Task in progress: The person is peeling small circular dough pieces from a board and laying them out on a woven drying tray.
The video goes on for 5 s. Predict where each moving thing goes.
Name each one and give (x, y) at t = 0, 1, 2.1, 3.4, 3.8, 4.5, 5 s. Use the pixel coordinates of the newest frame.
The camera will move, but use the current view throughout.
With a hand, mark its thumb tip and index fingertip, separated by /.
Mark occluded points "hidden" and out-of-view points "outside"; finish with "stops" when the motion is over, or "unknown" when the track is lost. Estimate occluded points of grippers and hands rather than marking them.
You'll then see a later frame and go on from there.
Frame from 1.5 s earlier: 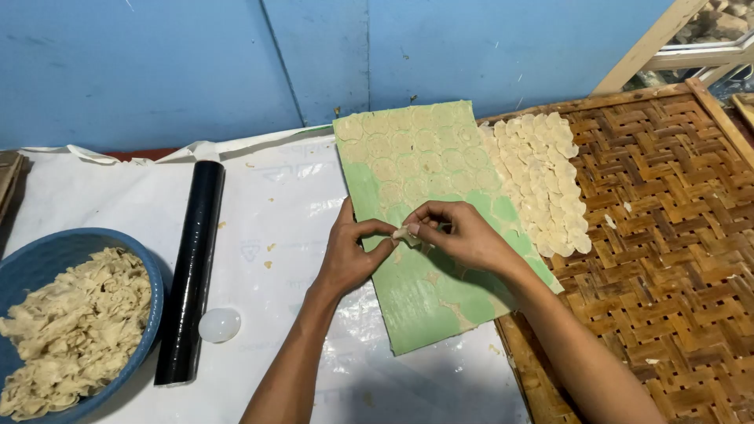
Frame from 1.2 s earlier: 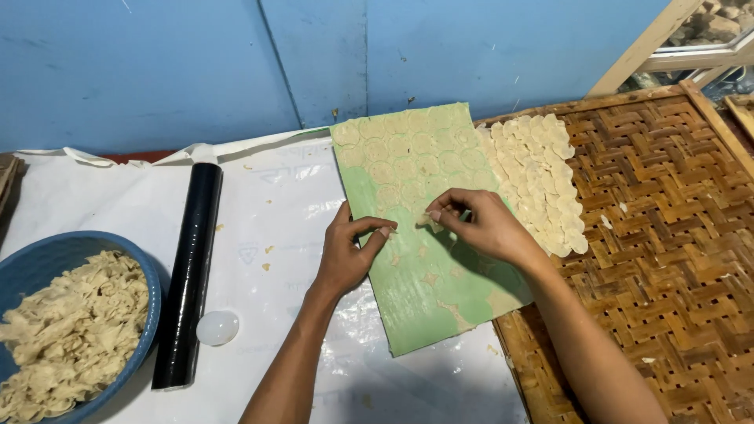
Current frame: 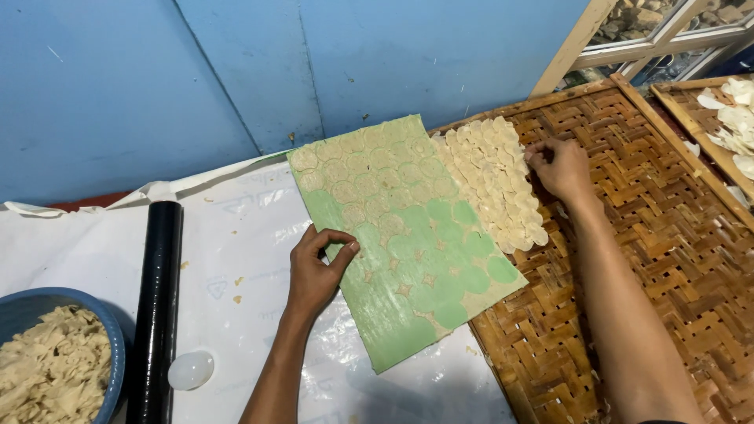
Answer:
round dough piece: hidden hidden (385, 224) (385, 224) (385, 224) (384, 221) (525, 161)
left hand: (357, 248)/(355, 243) (350, 244)/(347, 246) (337, 234)/(330, 205) (334, 234)/(335, 212) (334, 234)/(335, 212) (332, 234)/(332, 207) (338, 231)/(328, 194)
right hand: (533, 158)/(531, 155) (507, 151)/(513, 132) (380, 249)/(378, 247) (402, 230)/(398, 225) (398, 223)/(399, 216) (402, 227)/(398, 223) (540, 168)/(536, 164)

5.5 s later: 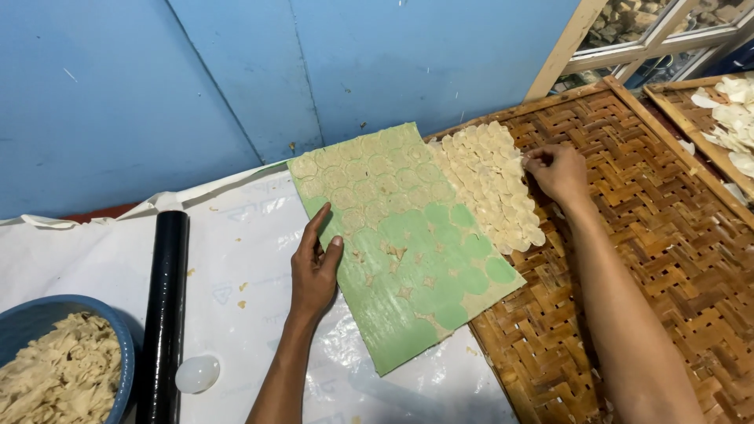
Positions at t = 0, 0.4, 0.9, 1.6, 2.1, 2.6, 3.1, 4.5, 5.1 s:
round dough piece: (353, 219) (353, 219) (353, 219) (353, 219) (349, 220) (380, 210) (525, 168) hidden hidden
left hand: (340, 236)/(329, 200) (340, 234)/(329, 198) (322, 240)/(291, 210) (317, 239)/(308, 209) stops
right hand: (531, 164)/(530, 159) (531, 163)/(527, 159) (478, 170)/(483, 153) (354, 219)/(354, 215) (357, 226)/(357, 218) (391, 210)/(387, 202) (534, 173)/(529, 168) (424, 199)/(417, 186) (408, 209)/(409, 199)

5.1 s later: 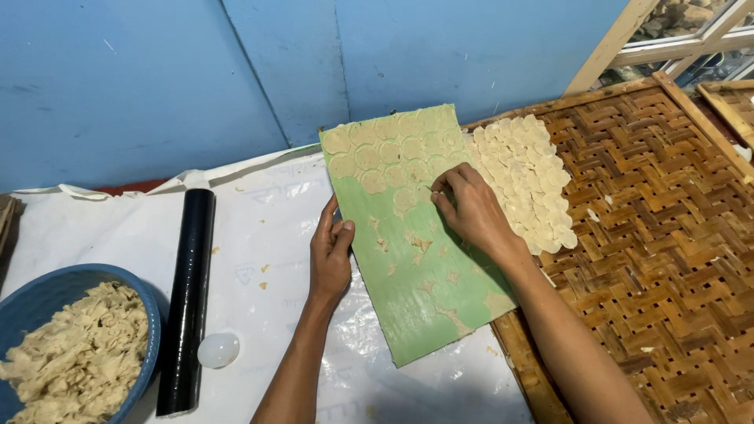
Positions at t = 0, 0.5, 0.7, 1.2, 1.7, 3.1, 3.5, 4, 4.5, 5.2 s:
green board: (429, 227) (430, 228) (431, 228) (422, 228) (422, 229) (427, 239) stops
round dough piece: (429, 193) (430, 194) (428, 198) (580, 180) (575, 187) hidden hidden hidden hidden hidden
left hand: (348, 225)/(338, 193) (349, 224)/(340, 191) (349, 225)/(341, 192) (352, 225)/(345, 192) (350, 226)/(340, 192) (343, 222)/(353, 206) stops
right hand: (437, 201)/(438, 190) (435, 199)/(435, 192) (443, 204)/(440, 195) (594, 189)/(590, 181) (579, 191)/(581, 188) (514, 203)/(507, 191) (503, 213)/(497, 204) (499, 212)/(493, 205) (496, 208)/(497, 202) (500, 206)/(501, 203)

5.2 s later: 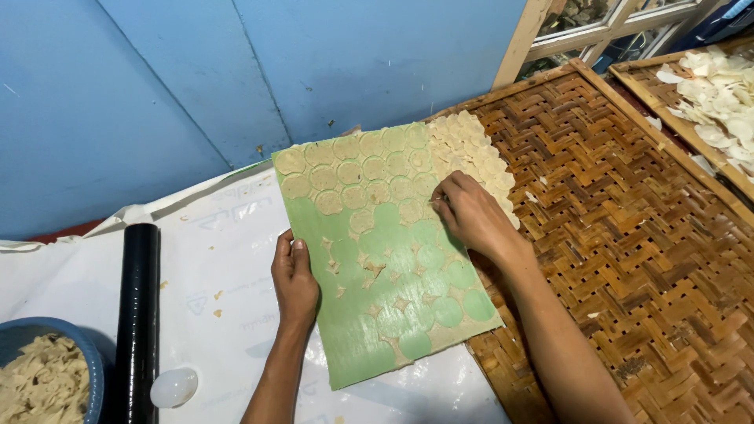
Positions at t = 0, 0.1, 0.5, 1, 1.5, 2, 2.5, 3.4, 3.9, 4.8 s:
round dough piece: (432, 205) (430, 204) (430, 207) (431, 207) (515, 196) (513, 197) (509, 199) hidden hidden hidden
round dough piece: (411, 211) (411, 211) (411, 211) (411, 211) (411, 211) (411, 211) (411, 211) (411, 211) (412, 215) (513, 211)
right hand: (439, 205)/(441, 202) (440, 206)/(438, 204) (439, 214)/(440, 205) (442, 213)/(440, 209) (521, 197)/(522, 194) (522, 198)/(524, 190) (525, 192)/(529, 183) (423, 221)/(424, 214) (423, 219)/(424, 214) (518, 213)/(521, 208)

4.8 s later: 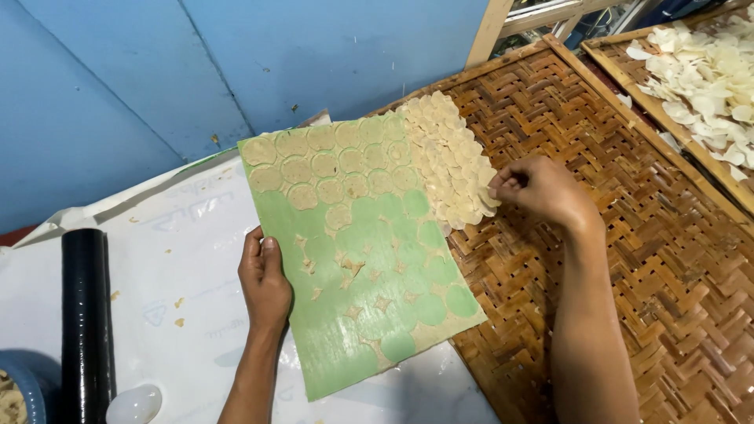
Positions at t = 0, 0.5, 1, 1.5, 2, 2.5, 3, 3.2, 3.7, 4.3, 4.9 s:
green board: (353, 247) (353, 247) (354, 245) (370, 256) stops
round dough piece: (403, 178) (403, 178) (403, 178) (403, 178) (403, 178) (408, 193) (411, 192) (410, 191) (514, 170) (504, 186) (501, 188)
left hand: (265, 242)/(274, 225) (264, 241)/(274, 225) (263, 241)/(274, 224) (275, 244)/(290, 228) stops
right hand: (494, 197)/(496, 192) (503, 197)/(505, 189) (501, 179)/(505, 174) (437, 187)/(434, 180) (428, 195)/(427, 185) (427, 197)/(430, 189) (426, 196)/(428, 191) (426, 198)/(425, 193) (523, 172)/(523, 167) (514, 187)/(513, 182) (514, 175)/(515, 165)

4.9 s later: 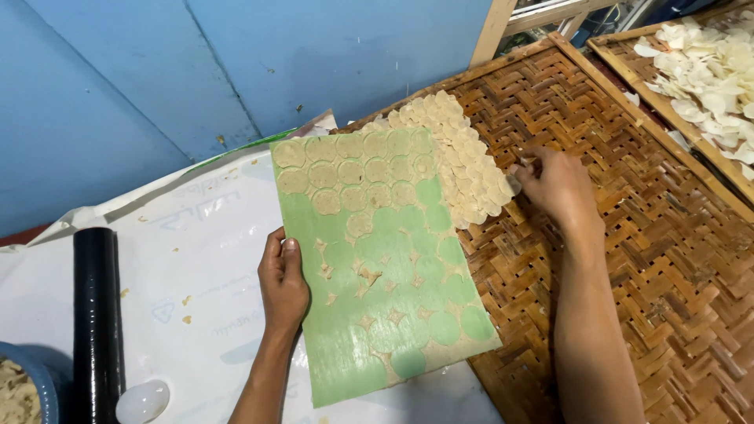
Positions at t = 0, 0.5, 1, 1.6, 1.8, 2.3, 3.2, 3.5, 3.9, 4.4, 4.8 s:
round dough piece: (403, 193) (403, 193) (399, 195) (425, 184) (496, 165) (507, 171) (503, 173) (503, 173) (503, 173) (503, 173) hidden
round dough piece: (379, 194) (379, 194) (379, 194) (379, 194) (379, 194) (379, 194) (379, 194) (379, 194) (377, 202) (382, 201) (493, 142)
right hand: (522, 173)/(523, 163) (415, 203)/(408, 192) (408, 199)/(408, 191) (441, 182)/(438, 174) (513, 167)/(511, 160) (521, 168)/(517, 162) (400, 194)/(397, 185) (393, 204)/(389, 197) (390, 205)/(390, 196) (389, 207)/(387, 200) (499, 147)/(499, 141)

